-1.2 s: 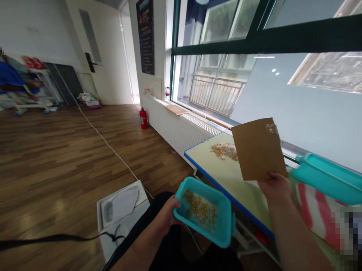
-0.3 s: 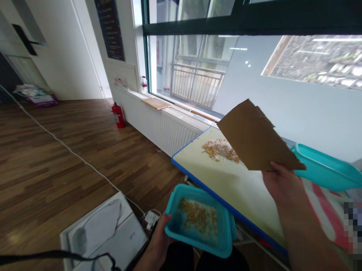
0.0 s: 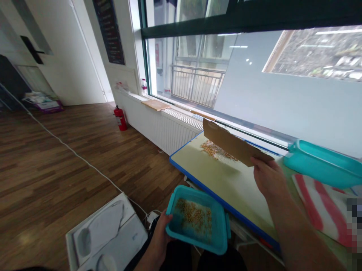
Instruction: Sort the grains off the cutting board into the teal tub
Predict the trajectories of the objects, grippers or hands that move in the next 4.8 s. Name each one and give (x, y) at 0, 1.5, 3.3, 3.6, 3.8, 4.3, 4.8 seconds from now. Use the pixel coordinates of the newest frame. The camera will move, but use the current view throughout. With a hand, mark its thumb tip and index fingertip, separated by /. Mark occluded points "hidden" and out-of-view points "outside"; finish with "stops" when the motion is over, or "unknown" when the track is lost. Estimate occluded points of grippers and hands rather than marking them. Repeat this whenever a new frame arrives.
teal plastic tub with grains: (197, 219) (202, 209) (193, 205) (195, 203) (195, 198) (196, 200) (197, 200)
brown cardboard sheet: (235, 145) (219, 151) (204, 122) (202, 121) (201, 127) (202, 132) (203, 137)
left hand: (169, 213)/(172, 210) (176, 198)/(178, 201) (168, 196)/(170, 198) (171, 194)/(172, 197) (174, 190)/(175, 192) (176, 191)/(177, 192) (175, 192)/(177, 194)
right hand: (251, 161)/(253, 160) (240, 163)/(238, 156) (220, 124)/(221, 118) (220, 111)/(219, 113) (216, 116)/(215, 117) (216, 123)/(215, 123) (217, 132)/(220, 128)

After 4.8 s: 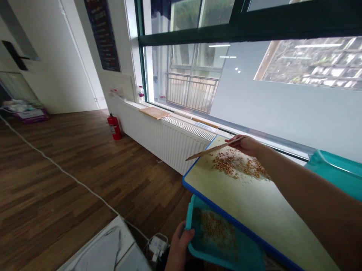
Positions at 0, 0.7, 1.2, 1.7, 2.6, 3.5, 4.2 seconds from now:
teal plastic tub with grains: (222, 236) (217, 231) (220, 233) (227, 241) (229, 245) (246, 261) (247, 263)
brown cardboard sheet: (214, 150) (220, 162) (225, 169) (230, 178) (240, 195) (262, 228) (270, 243)
small heap of mixed grains: (229, 166) (236, 169) (244, 170) (252, 172) hidden hidden hidden
left hand: (193, 227)/(193, 226) (190, 226)/(190, 224) (191, 226)/(190, 224) (192, 230)/(194, 230) (196, 235)/(197, 234) (210, 242)/(209, 241) (215, 248)/(211, 244)
right hand: (230, 144)/(234, 140) (236, 149)/(239, 145) (241, 152)/(243, 149) (245, 157)/(250, 154) (261, 172)/(262, 169) (279, 189)/(282, 187) (290, 197)/(291, 195)

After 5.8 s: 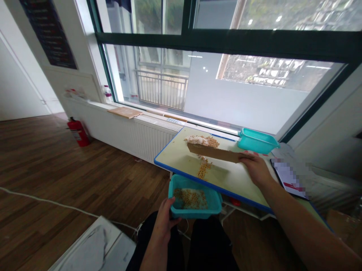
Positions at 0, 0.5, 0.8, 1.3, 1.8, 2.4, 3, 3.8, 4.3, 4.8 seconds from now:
brown cardboard sheet: (215, 153) (216, 154) (216, 153) (214, 152) (216, 155) (213, 160) (210, 166) (208, 169) (210, 169) (211, 170)
right hand: (239, 159)/(237, 155) (237, 159)/(235, 155) (236, 160)/(235, 156) (232, 157)/(233, 155) (235, 160)/(235, 159) (235, 170)/(233, 165) (234, 178)/(229, 172) (233, 182)/(226, 175) (235, 187)/(228, 180) (233, 190)/(227, 183)

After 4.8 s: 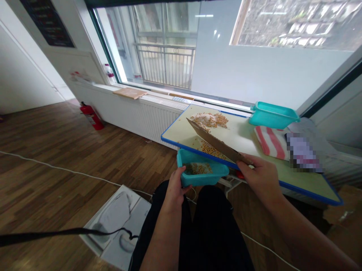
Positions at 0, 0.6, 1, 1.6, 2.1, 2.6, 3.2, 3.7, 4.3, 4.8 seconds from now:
teal plastic tub with grains: (201, 169) (202, 169) (203, 170) (201, 170) (198, 167) (196, 165) (190, 164) (190, 162) (188, 162) (175, 161)
brown cardboard sheet: (218, 144) (217, 142) (215, 142) (213, 143) (214, 144) (212, 142) (204, 146) (212, 141) (207, 144) (190, 123)
small heap of mixed grains: (211, 149) (209, 149) (208, 149) (203, 148) (199, 146) (198, 146) (194, 145) (190, 144) stops
left hand: (183, 166)/(184, 168) (185, 167)/(184, 168) (185, 168)/(185, 169) (185, 167)/(185, 169) (182, 165)/(181, 167) (180, 165)/(180, 166) (175, 164)/(176, 166) (173, 164)/(173, 165) (172, 163)/(172, 164) (159, 164)/(160, 165)
right hand: (240, 161)/(233, 155) (233, 162)/(228, 155) (230, 163)/(226, 157) (224, 164)/(221, 166) (228, 162)/(226, 167) (226, 161)/(222, 157) (215, 168)/(213, 162) (222, 159)/(224, 161) (217, 165)/(218, 163) (210, 137)/(209, 136)

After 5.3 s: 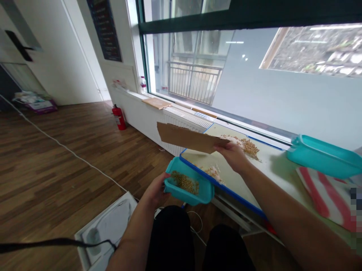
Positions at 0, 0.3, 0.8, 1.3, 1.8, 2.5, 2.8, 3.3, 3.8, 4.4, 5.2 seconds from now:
teal plastic tub with grains: (189, 182) (189, 181) (189, 180) (192, 183) (197, 186) (208, 193) (213, 198) (215, 199) (216, 201) stops
brown cardboard sheet: (189, 139) (190, 148) (193, 151) (196, 156) (200, 161) (207, 170) (206, 173) (210, 178) (210, 186) (213, 185) (242, 172)
small heap of mixed grains: (213, 172) (213, 172) (213, 172) (213, 172) (212, 171) (214, 175) (215, 176) (215, 182) (214, 189) hidden hidden
left hand: (169, 174)/(168, 176) (170, 169)/(170, 173) (168, 166)/(169, 171) (170, 170)/(172, 175) (175, 178)/(177, 182) (186, 183)/(187, 185) (191, 186)/(192, 187) (191, 188)/(192, 188) (193, 190)/(193, 190) (194, 192)/(194, 192) (195, 194)/(195, 194)
right hand: (213, 148)/(212, 148) (213, 148)/(210, 145) (217, 150)/(214, 146) (220, 153)/(217, 150) (223, 157)/(220, 153) (232, 164)/(230, 162) (234, 167)/(231, 164) (239, 173)/(237, 170) (244, 180)/(241, 176) (249, 185)/(245, 178) (278, 187)/(272, 181)

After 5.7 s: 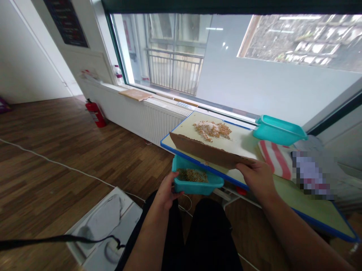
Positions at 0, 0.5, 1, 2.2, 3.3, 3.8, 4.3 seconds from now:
teal plastic tub with grains: (196, 176) (199, 178) (198, 178) (196, 179) (195, 179) (194, 182) (204, 188)
brown cardboard sheet: (209, 153) (205, 155) (210, 155) (216, 161) (223, 167) (246, 124) hidden
left hand: (177, 172)/(177, 173) (180, 175)/(179, 176) (179, 175)/(179, 176) (176, 178)/(177, 178) (176, 178)/(176, 178) (173, 185)/(175, 184) (184, 187)/(184, 183)
right hand: (237, 164)/(230, 159) (233, 170)/(224, 166) (239, 171)/(232, 169) (245, 174)/(240, 169) (256, 186)/(250, 179) (268, 138)/(274, 135) unknown

